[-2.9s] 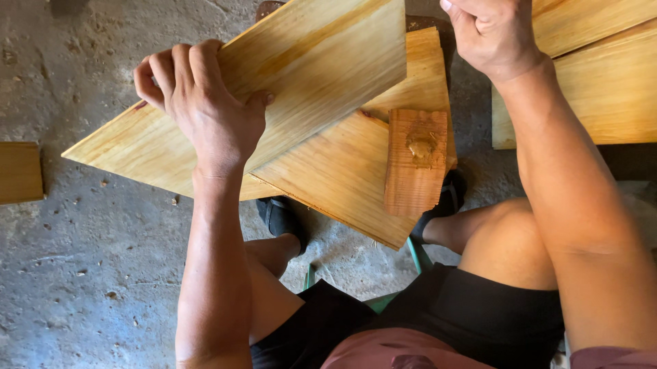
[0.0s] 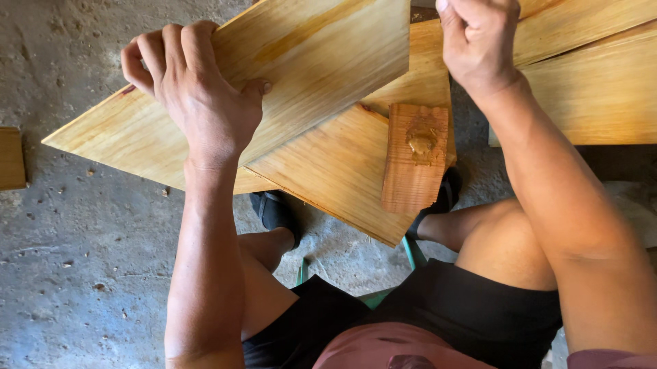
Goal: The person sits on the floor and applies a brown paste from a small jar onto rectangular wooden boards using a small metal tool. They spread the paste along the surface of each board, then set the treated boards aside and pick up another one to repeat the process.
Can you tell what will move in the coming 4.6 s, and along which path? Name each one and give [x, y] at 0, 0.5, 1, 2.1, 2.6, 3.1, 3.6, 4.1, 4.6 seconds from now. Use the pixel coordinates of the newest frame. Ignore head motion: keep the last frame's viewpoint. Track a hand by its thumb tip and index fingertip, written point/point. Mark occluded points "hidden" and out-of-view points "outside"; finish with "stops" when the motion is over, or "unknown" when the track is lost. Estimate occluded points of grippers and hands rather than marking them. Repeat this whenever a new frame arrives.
pale wooden board with brown streak: [272, 82] [268, 78] [283, 74] [341, 90] [386, 7] outside [381, 49] outside outside
small metal putty knife: hidden [383, 26] outside [575, 132] [543, 98] outside outside outside outside
left hand: [253, 86]/[213, 39] [253, 75]/[203, 16] [256, 68]/[241, 23] [300, 99]/[283, 102] [321, 89]/[299, 79] [292, 67]/[269, 60] [311, 134]/[283, 126] outside outside
right hand: outside/[437, 14] [428, 41]/[402, 32] [475, 15]/[454, 2] [568, 148]/[573, 136] [554, 131]/[566, 105] outside outside outside unknown

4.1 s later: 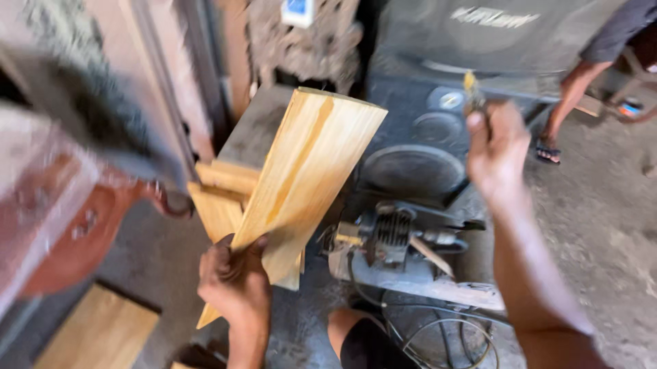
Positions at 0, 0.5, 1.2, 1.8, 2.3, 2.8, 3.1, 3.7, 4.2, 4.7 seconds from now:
pale wooden board with brown streak: [298, 184] [307, 190] outside outside outside outside outside outside outside outside
small metal putty knife: [473, 97] [359, 169] [210, 262] [176, 293] outside outside outside outside outside outside
left hand: [256, 245]/[234, 247] [273, 237]/[255, 234] outside outside outside outside outside outside outside outside

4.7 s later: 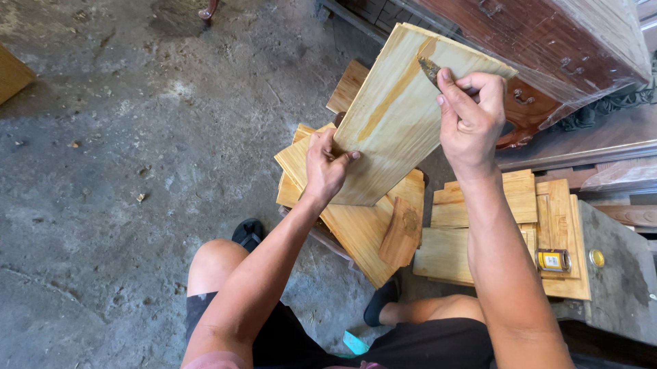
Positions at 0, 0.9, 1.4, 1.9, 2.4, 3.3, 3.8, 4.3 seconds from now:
pale wooden board with brown streak: [406, 111] [412, 113] [385, 155] [381, 162] [410, 124] [417, 111] [417, 109] [414, 104]
small metal putty knife: [433, 74] [446, 83] [443, 204] [414, 227] [438, 209] [442, 95] [468, 46] [435, 80]
left hand: [357, 155]/[346, 135] [360, 157]/[350, 136] [369, 147]/[351, 122] [364, 148]/[349, 125] [377, 153]/[357, 122] [358, 135]/[351, 138] [355, 130]/[350, 135] [354, 128]/[350, 134]
right hand: [437, 93]/[437, 73] [467, 94]/[450, 87] [456, 221]/[452, 209] [422, 244]/[417, 231] [444, 221]/[445, 212] [435, 119]/[447, 100] [491, 81]/[478, 54] [446, 93]/[438, 85]

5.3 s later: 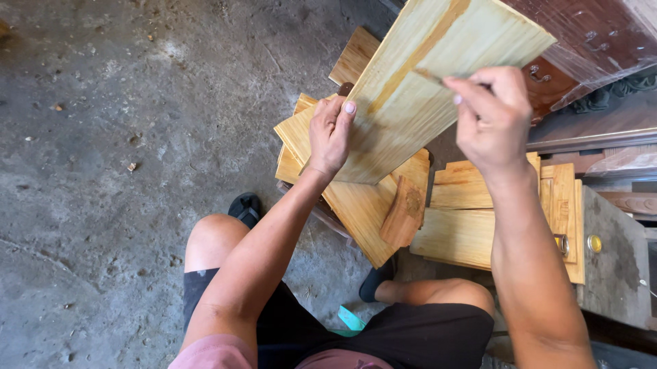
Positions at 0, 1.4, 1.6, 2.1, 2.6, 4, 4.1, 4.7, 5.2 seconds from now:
small metal putty knife: [435, 79] [487, 34] [478, 41] [490, 25] [440, 81] [454, 60] [441, 69] [473, 57] [472, 55]
left hand: [353, 104]/[352, 113] [357, 108]/[355, 108] [359, 109]/[356, 110] [360, 106]/[357, 110] [361, 107]/[356, 111] [355, 114]/[349, 125] stops
right hand: [459, 91]/[449, 83] [515, 80]/[497, 59] [500, 71]/[483, 55] [516, 65]/[501, 39] [477, 90]/[462, 82] [454, 87]/[462, 62] [456, 88]/[461, 64] [463, 89]/[484, 49] [467, 84]/[487, 48]

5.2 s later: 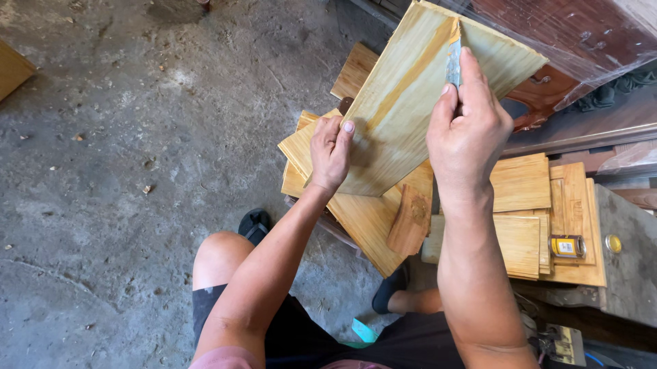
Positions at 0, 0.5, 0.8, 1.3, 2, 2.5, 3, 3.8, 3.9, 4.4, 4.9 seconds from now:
small metal putty knife: [454, 59] [435, 75] [418, 94] [407, 112] [445, 56] [446, 45] [474, 19] [466, 26] [462, 32] [439, 61] [458, 44]
right hand: [452, 88]/[467, 52] [429, 103]/[442, 68] [412, 119]/[424, 86] [400, 129]/[410, 103] [442, 88]/[450, 58] [433, 78]/[448, 49] [502, 54]/[485, 26] [493, 57]/[472, 32] [488, 58]/[467, 36] [462, 73]/[446, 64] [480, 67]/[464, 48]

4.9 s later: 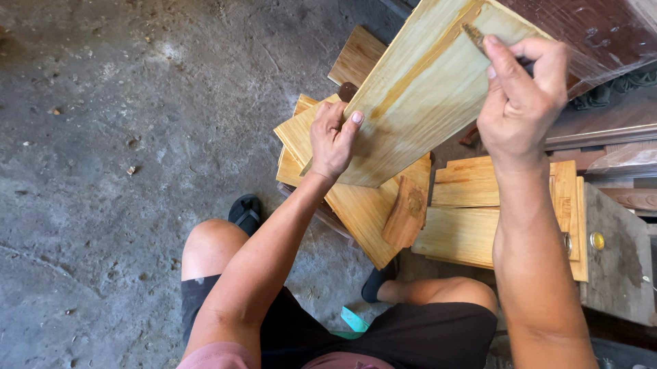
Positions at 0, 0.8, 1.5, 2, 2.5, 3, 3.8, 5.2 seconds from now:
pale wooden board with brown streak: [428, 85] [426, 87] [430, 84] [429, 89] [423, 88] [421, 91] stops
small metal putty knife: [478, 40] [460, 52] [429, 77] [477, 58] [441, 63] [423, 83] [452, 67] [413, 99]
right hand: [497, 67]/[484, 45] [504, 82]/[477, 62] [408, 100]/[432, 76] [492, 90]/[485, 68] [460, 85]/[446, 68] [434, 95]/[424, 88] [477, 99]/[458, 80] [434, 116]/[421, 102]

